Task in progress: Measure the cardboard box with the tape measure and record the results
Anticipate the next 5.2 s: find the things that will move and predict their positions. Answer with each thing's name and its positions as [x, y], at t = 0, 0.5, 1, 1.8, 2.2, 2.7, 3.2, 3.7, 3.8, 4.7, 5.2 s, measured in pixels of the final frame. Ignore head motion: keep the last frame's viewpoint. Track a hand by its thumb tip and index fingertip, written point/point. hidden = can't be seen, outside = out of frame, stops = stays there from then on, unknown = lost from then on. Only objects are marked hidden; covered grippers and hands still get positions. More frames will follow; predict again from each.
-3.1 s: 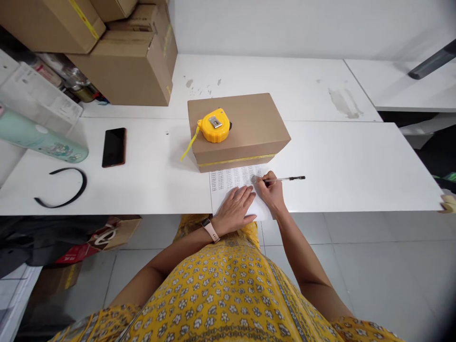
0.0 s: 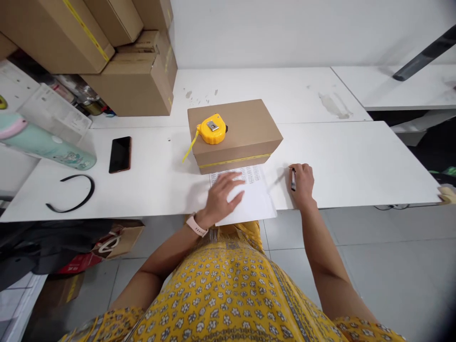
yellow tape measure: [213, 129] [215, 127] [229, 145] [174, 132] [176, 134] [222, 200] [255, 173] [260, 175] [260, 173] [186, 150] [240, 194]
cardboard box with yellow tape: [234, 136] [234, 136] [234, 136] [234, 136] [234, 136] [234, 136] [234, 136] [234, 136] [234, 136] [237, 135] [237, 123]
left hand: [243, 191]/[245, 183] [221, 139]/[215, 122] [234, 139]/[228, 133] [172, 123]/[172, 128] [173, 121]/[176, 129] [230, 205]/[233, 189] [270, 164]/[258, 166] [280, 164]/[263, 166] [278, 166]/[262, 166] [195, 148]/[184, 132] [251, 201]/[243, 185]
right hand: [292, 172]/[287, 169] [299, 160]/[292, 151] [261, 131]/[250, 153] [263, 109]/[269, 117] [262, 113]/[271, 124] [258, 92]/[265, 104] [229, 98]/[236, 105] [227, 100]/[236, 106] [229, 92]/[236, 102] [272, 99]/[270, 107] [265, 89]/[256, 94]

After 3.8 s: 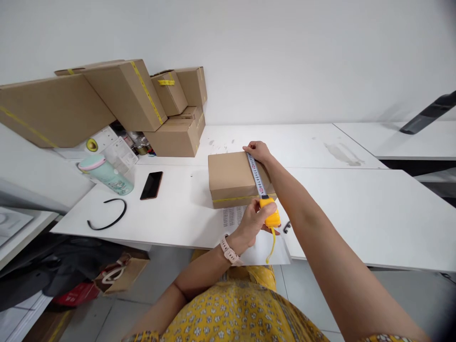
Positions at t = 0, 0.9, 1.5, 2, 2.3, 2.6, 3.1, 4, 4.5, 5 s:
yellow tape measure: [270, 212] [205, 186] [249, 231] [245, 225] [243, 224] [243, 224] [243, 225] [240, 235] [238, 246] [243, 257]
cardboard box with yellow tape: [238, 179] [246, 177] [247, 168] [246, 163] [246, 163] [246, 163] [246, 163] [246, 162] [244, 178] [241, 175]
left hand: [280, 205]/[269, 205] [213, 185]/[206, 173] [258, 237]/[252, 221] [253, 230]/[248, 216] [248, 228]/[245, 214] [248, 229]/[244, 214] [248, 228]/[246, 214] [246, 247]/[243, 221] [243, 260]/[243, 232] [248, 279]/[251, 244]
right hand: [243, 144]/[249, 151] [275, 152]/[275, 157] [270, 145]/[263, 147] [264, 148]/[252, 142] [266, 146]/[252, 141] [265, 147]/[253, 141] [262, 149]/[253, 142] [256, 147]/[259, 143] [255, 175]/[259, 166] [318, 174]/[291, 167]

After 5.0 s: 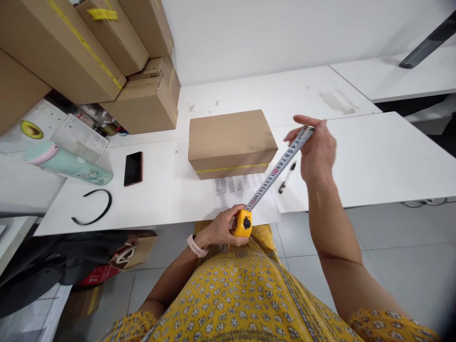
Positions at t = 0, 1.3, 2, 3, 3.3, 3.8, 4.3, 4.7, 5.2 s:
yellow tape measure: [242, 224] [218, 190] stops
left hand: [249, 241]/[249, 210] [239, 202]/[241, 186] [274, 218]/[268, 197] stops
right hand: [321, 122]/[287, 120] [296, 175]/[290, 172] [266, 180]/[269, 184] [263, 180]/[270, 186] [263, 180]/[271, 186] [264, 179]/[272, 185] stops

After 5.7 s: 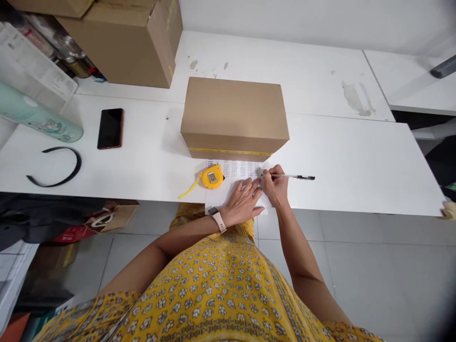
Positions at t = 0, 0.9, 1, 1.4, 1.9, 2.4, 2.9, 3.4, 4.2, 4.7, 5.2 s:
yellow tape measure: [212, 177] [212, 177] [212, 177] [212, 177] [212, 177] [212, 177] [212, 177] [213, 175] [223, 216] [137, 97] [162, 99]
black and clear pen: [289, 177] [288, 176] [288, 176] [288, 175] [288, 175] [291, 176] [290, 175] [280, 178] [293, 196] stops
left hand: [262, 208]/[259, 190] [262, 208]/[259, 190] [262, 208]/[259, 190] [263, 208]/[259, 190] [262, 208]/[259, 190] [263, 207]/[259, 190] [263, 207]/[259, 189] [219, 187]/[217, 173] [226, 225]/[225, 196] [133, 88]/[146, 93] [158, 86]/[171, 98]
right hand: [264, 170]/[270, 177] [264, 170]/[270, 177] [264, 170]/[269, 177] [265, 170]/[270, 178] [265, 171]/[271, 178] [267, 170]/[272, 177] [267, 170]/[273, 177] [295, 175]/[290, 161] [265, 202]/[250, 212] [310, 93]/[301, 113] [275, 100]/[280, 113]

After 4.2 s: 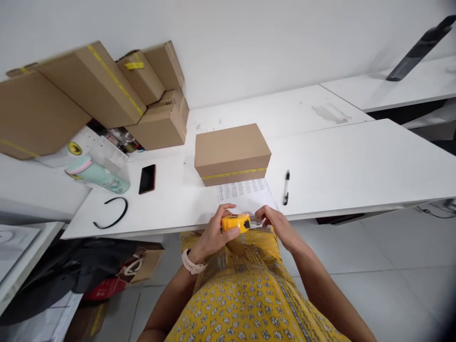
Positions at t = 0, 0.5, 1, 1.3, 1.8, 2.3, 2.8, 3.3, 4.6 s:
yellow tape measure: [236, 223] [169, 152] [183, 150] [182, 150] [181, 148] [181, 148] [243, 194] [246, 191] [184, 159]
cardboard box with yellow tape: [232, 154] [232, 154] [232, 154] [232, 154] [232, 154] [232, 154] [232, 154] [232, 154] [232, 144]
left hand: [238, 227]/[234, 206] [168, 147]/[174, 149] [180, 143]/[187, 148] [179, 144]/[186, 148] [178, 142]/[186, 148] [179, 144]/[186, 146] [238, 184]/[241, 184] [244, 177]/[245, 180] [187, 156]/[183, 150]
right hand: [266, 203]/[260, 218] [274, 123]/[276, 135] [256, 132]/[262, 139] [254, 133]/[263, 141] [254, 134]/[265, 142] [256, 131]/[266, 139] [228, 120]/[230, 128] [228, 124]/[233, 132] [252, 115]/[255, 121]

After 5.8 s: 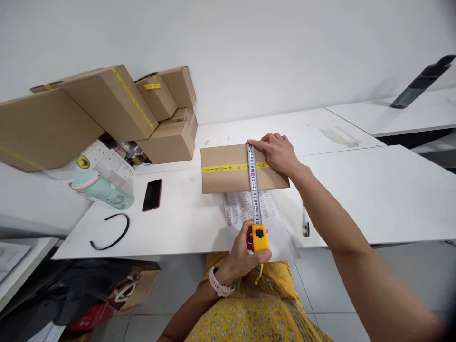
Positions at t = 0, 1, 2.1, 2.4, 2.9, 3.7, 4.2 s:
yellow tape measure: [259, 238] [245, 255] [258, 285] [253, 269] [236, 166] [234, 169] [234, 169]
black and clear pen: [306, 221] [306, 221] [306, 221] [306, 221] [316, 228] [336, 244] [342, 250]
cardboard box with yellow tape: [244, 168] [241, 186] [247, 172] stops
left hand: [273, 254]/[261, 229] [254, 273]/[244, 239] [269, 317]/[257, 252] [263, 291]/[246, 237] [243, 175]/[241, 156] [248, 250]/[239, 223] [246, 259]/[238, 228]
right hand: [262, 146]/[247, 142] [259, 180]/[262, 166] [303, 235]/[300, 241] [309, 227]/[309, 233] [303, 210]/[308, 202] [328, 206]/[321, 207] [334, 213]/[325, 209]

